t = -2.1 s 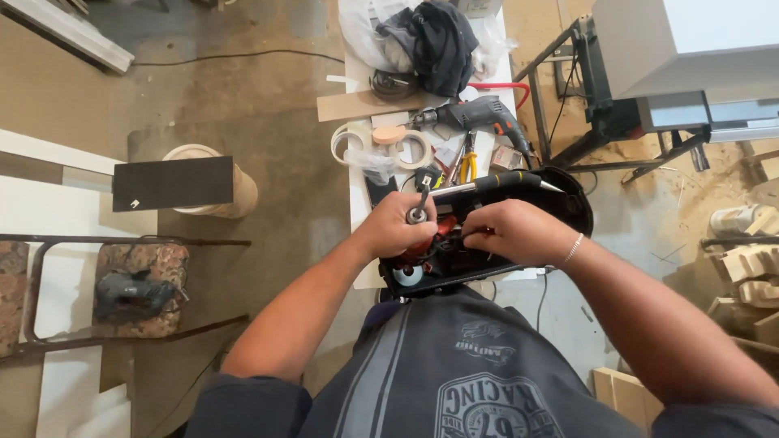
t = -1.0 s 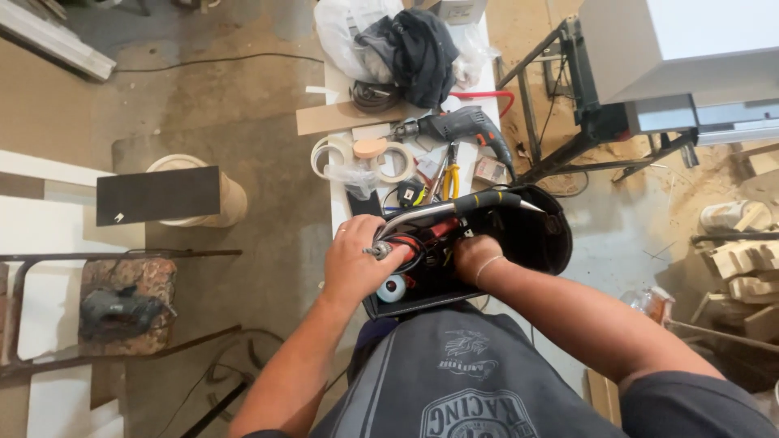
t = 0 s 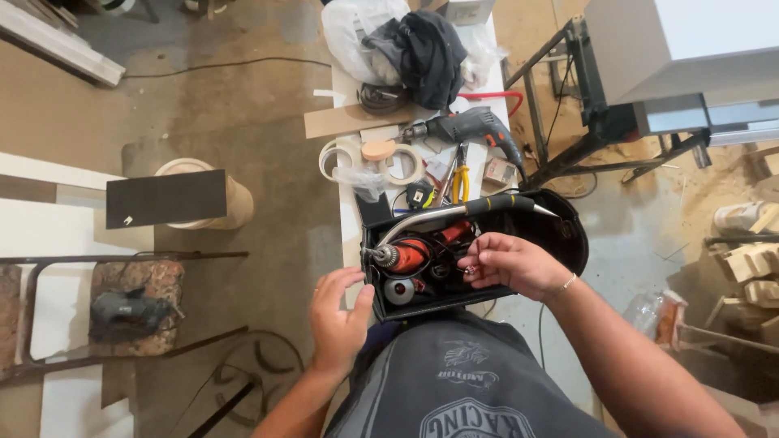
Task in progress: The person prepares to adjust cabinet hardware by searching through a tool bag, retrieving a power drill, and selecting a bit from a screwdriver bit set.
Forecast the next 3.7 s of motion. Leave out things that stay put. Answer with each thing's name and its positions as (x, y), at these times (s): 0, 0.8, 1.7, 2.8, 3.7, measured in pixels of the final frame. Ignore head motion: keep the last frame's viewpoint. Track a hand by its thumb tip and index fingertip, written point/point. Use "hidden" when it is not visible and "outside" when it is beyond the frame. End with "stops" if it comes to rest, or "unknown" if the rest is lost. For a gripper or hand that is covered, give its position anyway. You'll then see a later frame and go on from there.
left hand: (366, 287)/(364, 278) (388, 295)/(383, 291) (395, 313)/(374, 303) (461, 240)/(457, 218) (454, 229)/(453, 224)
right hand: (479, 258)/(472, 253) (440, 290)/(432, 293) (495, 234)/(490, 217) (478, 219)/(478, 207) (458, 221)/(457, 216)

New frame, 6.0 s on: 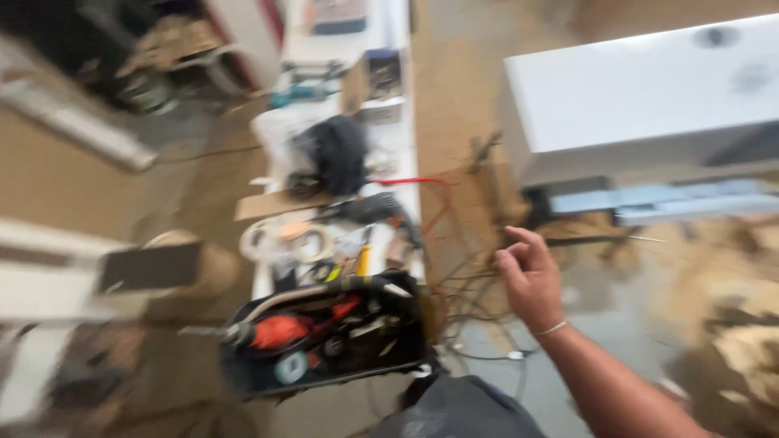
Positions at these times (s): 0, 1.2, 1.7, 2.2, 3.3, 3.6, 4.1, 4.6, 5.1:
right hand: (505, 255)/(510, 228) (775, 120)/(768, 113) (723, 89)/(717, 101) unknown

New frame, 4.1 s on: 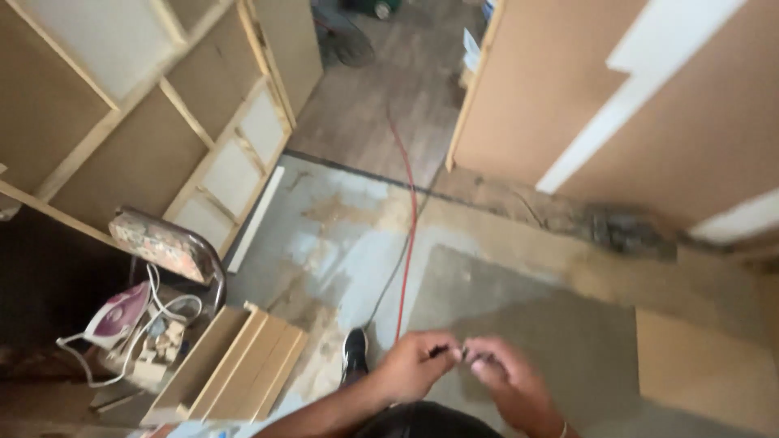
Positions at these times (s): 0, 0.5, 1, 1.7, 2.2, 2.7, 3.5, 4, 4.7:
silver screw: (464, 353) (398, 174) (370, 21) outside outside outside hidden hidden hidden
left hand: (461, 352)/(456, 365) (380, 147)/(367, 162) (363, 27)/(359, 31) outside outside outside outside outside outside
right hand: (480, 363)/(469, 354) (415, 194)/(416, 192) (372, 18)/(374, 21) outside outside outside outside outside outside

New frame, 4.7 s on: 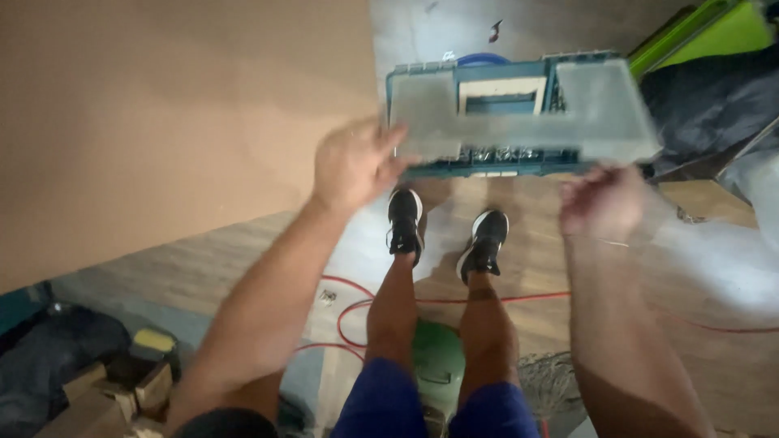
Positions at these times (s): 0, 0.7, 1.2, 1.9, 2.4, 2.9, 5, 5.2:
teal toolbox with clear lid: (511, 119) (487, 128) (500, 120) (505, 120) (524, 106) (507, 106) (532, 85) (538, 84)
teal tray of hand tools: hidden hidden hidden hidden (487, 147) (491, 134) hidden (711, 95)
left hand: (411, 157)/(409, 128) (407, 121)/(402, 105) (423, 177)/(415, 140) (436, 195)/(428, 158) (406, 108)/(418, 104) (412, 101)/(411, 80) (414, 87)/(408, 73) (411, 88)/(404, 77)
right hand: (610, 158)/(591, 168) (386, 179)/(410, 134) (572, 169)/(554, 172) (518, 178)/(512, 199) (561, 134)/(535, 145) (481, 137)/(496, 122) unknown

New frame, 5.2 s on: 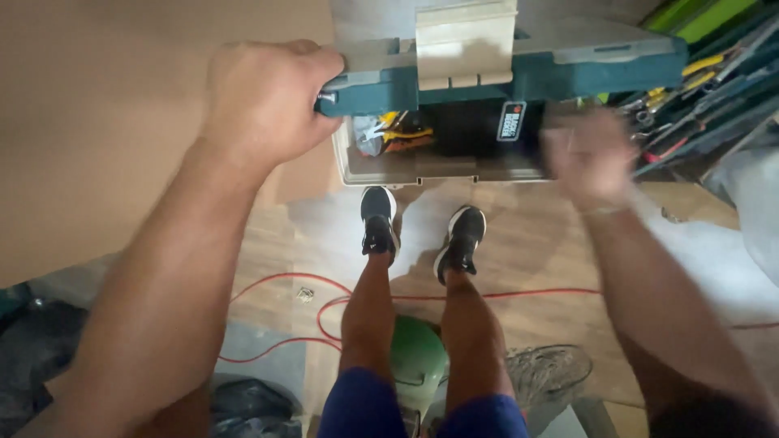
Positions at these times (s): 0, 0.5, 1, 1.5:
teal toolbox with clear lid: (475, 103) (458, 112) (452, 124) (447, 128)
black Black+Decker bit case: (487, 130) (469, 133) (452, 200) (469, 277)
left hand: (325, 109)/(314, 97) (324, 110)/(321, 86) (344, 143)/(330, 108) (371, 193)/(371, 185)
right hand: (568, 136)/(575, 119) (477, 155)/(491, 105) (491, 218)/(479, 180) (484, 300)/(490, 277)

